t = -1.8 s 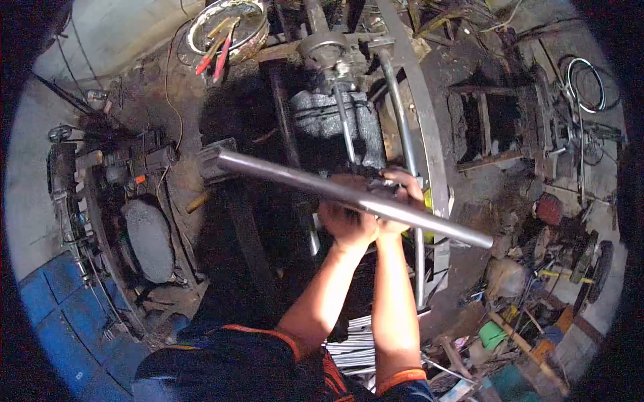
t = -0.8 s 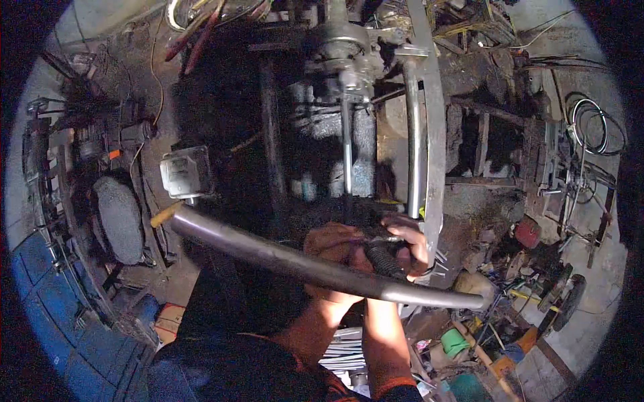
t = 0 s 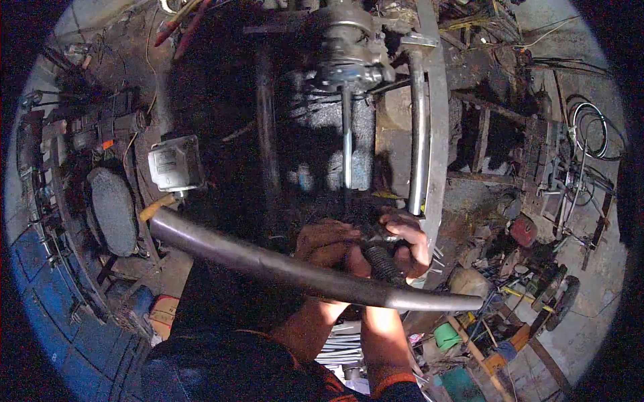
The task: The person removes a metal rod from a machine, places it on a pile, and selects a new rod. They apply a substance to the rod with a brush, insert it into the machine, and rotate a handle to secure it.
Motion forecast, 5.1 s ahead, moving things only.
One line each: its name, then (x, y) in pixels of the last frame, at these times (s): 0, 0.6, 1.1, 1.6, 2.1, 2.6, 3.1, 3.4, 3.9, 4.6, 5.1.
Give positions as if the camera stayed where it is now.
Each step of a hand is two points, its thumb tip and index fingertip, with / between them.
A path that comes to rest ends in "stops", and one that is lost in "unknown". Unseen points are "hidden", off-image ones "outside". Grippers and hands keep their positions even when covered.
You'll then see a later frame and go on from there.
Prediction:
steel T-handle of the sliding clamp: (318, 279) (336, 269) (375, 316) (374, 273) (377, 264) (377, 273) (380, 276) (380, 276) (380, 276) (379, 273) (380, 269)
brown switch lever: (156, 208) (156, 208) (156, 208) (173, 200) (160, 212) (156, 214) (158, 213) (165, 209) stops
left hand: (360, 246)/(352, 248) (361, 249)/(355, 247) (253, 301)/(246, 286) (163, 215)/(163, 215) (148, 234)/(164, 217) (135, 239)/(147, 232) (133, 236)/(147, 235) (136, 232)/(148, 230) (137, 233)/(150, 230) stops
right hand: (403, 246)/(390, 228) (408, 247)/(394, 219) (384, 355)/(402, 334) (400, 263)/(444, 262) (411, 255)/(452, 277) (385, 250)/(435, 257) (379, 257)/(430, 256) (370, 261)/(432, 251) (387, 258)/(433, 258) (383, 245)/(431, 252) (383, 237)/(425, 247)

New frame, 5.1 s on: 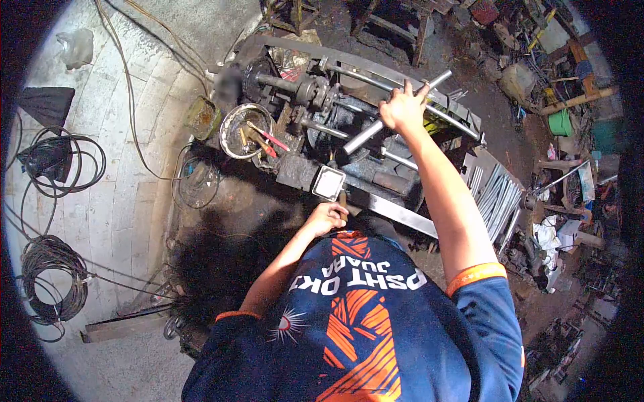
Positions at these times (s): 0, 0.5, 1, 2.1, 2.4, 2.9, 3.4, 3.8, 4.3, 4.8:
right hand: (383, 104)/(398, 93) (380, 102)/(396, 96) (381, 103)/(394, 95) (382, 103)/(393, 89) (383, 102)/(417, 86) (381, 99)/(420, 89) (377, 97)/(418, 87) (379, 99)/(401, 92) stops

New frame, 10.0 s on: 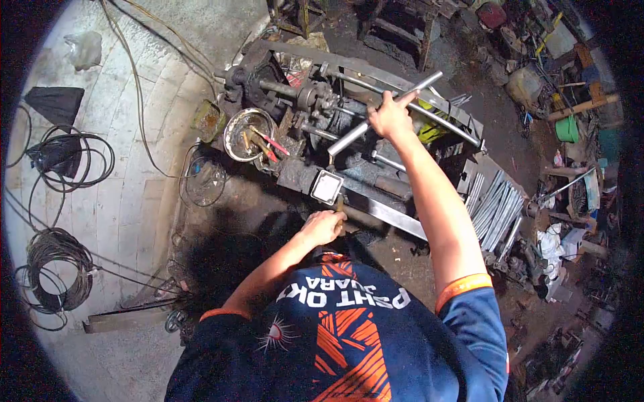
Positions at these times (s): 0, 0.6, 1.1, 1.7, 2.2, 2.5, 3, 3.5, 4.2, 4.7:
left hand: (342, 226)/(344, 220) (332, 225)/(332, 223) (332, 223)/(332, 221) (328, 222)/(329, 218) (326, 220)/(328, 219) (328, 222)/(329, 218) (328, 222)/(330, 218) (333, 227)/(335, 217) stops

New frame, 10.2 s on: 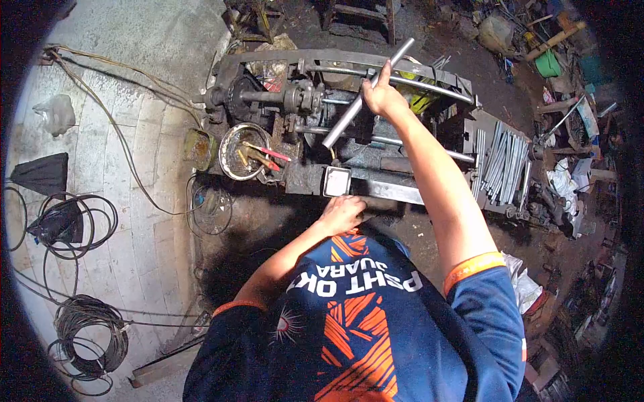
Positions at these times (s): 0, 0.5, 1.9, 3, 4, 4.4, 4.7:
brown switch lever: (357, 197) (357, 193) (363, 172) (366, 165) (360, 162) hidden hidden
left hand: (361, 219)/(360, 209) (360, 219)/(362, 207) (370, 183)/(367, 177) (366, 175)/(369, 169) (363, 167)/(363, 166) (362, 177)/(366, 159) (363, 177)/(365, 156)
right hand: (365, 81)/(395, 64) (362, 82)/(392, 63) (366, 81)/(394, 65) (363, 80)/(391, 62) (365, 82)/(388, 59) (362, 81)/(382, 59) (365, 79)/(382, 58)

